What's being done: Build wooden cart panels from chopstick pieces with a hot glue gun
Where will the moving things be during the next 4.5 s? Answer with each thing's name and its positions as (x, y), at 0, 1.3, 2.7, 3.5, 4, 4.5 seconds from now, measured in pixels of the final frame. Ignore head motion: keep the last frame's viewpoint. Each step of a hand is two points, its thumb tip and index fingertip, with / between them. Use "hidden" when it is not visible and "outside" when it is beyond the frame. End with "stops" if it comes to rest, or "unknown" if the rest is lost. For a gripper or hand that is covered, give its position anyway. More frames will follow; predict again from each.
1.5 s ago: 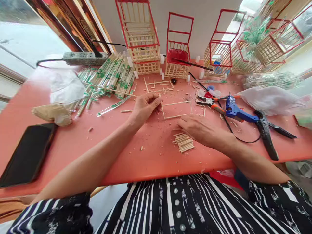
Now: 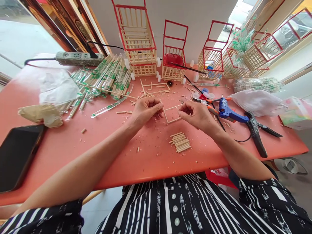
right hand: (179, 112)/(179, 114) (175, 117)/(173, 117) (176, 116)/(173, 120) (175, 117)/(173, 120) (177, 124)/(178, 126) (187, 100)/(187, 97)

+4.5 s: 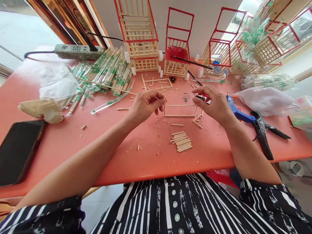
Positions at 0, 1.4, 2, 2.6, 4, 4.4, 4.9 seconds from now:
rectangular chopstick frame: (180, 110) (178, 106) (178, 98) (178, 104) (178, 105) stops
left hand: (169, 102)/(164, 104) (170, 101)/(165, 104) (168, 97)/(163, 95) (166, 100)/(165, 100) stops
right hand: (191, 97)/(191, 94) (188, 102)/(186, 107) (188, 104)/(185, 104) (189, 104)/(184, 105) (194, 94)/(192, 103) stops

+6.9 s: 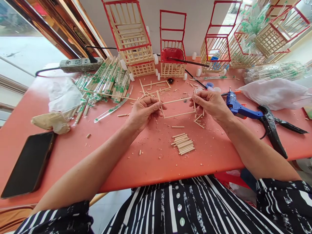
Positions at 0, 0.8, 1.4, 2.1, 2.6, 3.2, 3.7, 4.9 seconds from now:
short wooden chopstick piece: (178, 127) (178, 127) (180, 130) (184, 105) (187, 106) (186, 107) (186, 106) (178, 93)
left hand: (167, 102)/(160, 104) (159, 93)/(156, 102) (172, 129)/(176, 135) (190, 102)/(184, 108) (192, 104)/(188, 109) (188, 103)/(187, 109) (186, 104)/(187, 109) (181, 93)/(179, 96)
right hand: (188, 96)/(190, 102) (187, 96)/(191, 103) (189, 93)/(193, 101) (186, 96)/(190, 104) (186, 97)/(189, 104) (187, 98)/(188, 104) (186, 98)/(187, 104) (184, 104)/(187, 108)

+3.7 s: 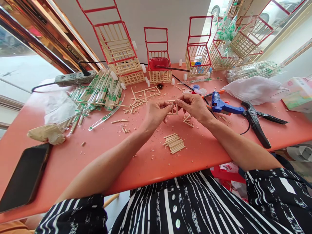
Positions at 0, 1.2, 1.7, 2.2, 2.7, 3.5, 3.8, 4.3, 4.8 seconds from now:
rectangular chopstick frame: (169, 109) (164, 113) stops
short wooden chopstick piece: (174, 107) (163, 96) hidden hidden hidden hidden hidden hidden hidden
left hand: (174, 105)/(175, 110) (166, 96)/(165, 99) (145, 111)/(146, 113) (150, 120)/(154, 122) (148, 117)/(152, 120) (148, 117)/(150, 120) (148, 119)/(154, 119) stops
right hand: (172, 100)/(175, 105) (172, 106)/(176, 110) (176, 106)/(174, 106) (174, 116)/(169, 107) (173, 115)/(168, 106) (170, 119)/(167, 110) (170, 118)/(167, 110) (177, 116)/(174, 105) (175, 119)/(172, 99)

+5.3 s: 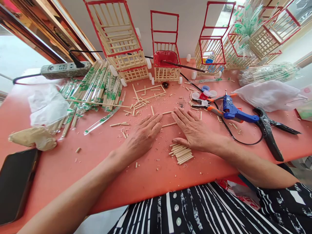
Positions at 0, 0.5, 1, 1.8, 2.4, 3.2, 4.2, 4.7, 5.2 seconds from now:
blue hot glue gun: (234, 112) (234, 112) (234, 112) (234, 112) (235, 111) hidden (204, 96) (201, 96) (194, 102)
left hand: (155, 129)/(162, 128) (155, 125)/(159, 127) (155, 124)/(158, 127) (156, 119)/(157, 122) (163, 123)/(155, 119) (155, 116)/(153, 114) (156, 117)/(155, 118) (159, 120)/(159, 122) (159, 119)/(158, 122)
right hand: (171, 141)/(170, 115) (167, 144)/(165, 117) (173, 128)/(171, 109) (234, 97)/(232, 99) (243, 117)/(242, 109) unknown

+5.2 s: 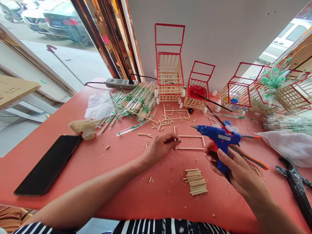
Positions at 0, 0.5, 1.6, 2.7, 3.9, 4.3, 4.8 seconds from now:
blue hot glue gun: (221, 138) (213, 146) (210, 146) stops
left hand: (181, 143)/(179, 144) (183, 140)/(177, 139) (178, 140)/(176, 140) stops
right hand: (215, 147)/(210, 149) (208, 156)/(201, 163) (203, 156)/(199, 161) (202, 155)/(203, 163) (202, 156)/(206, 165) stops

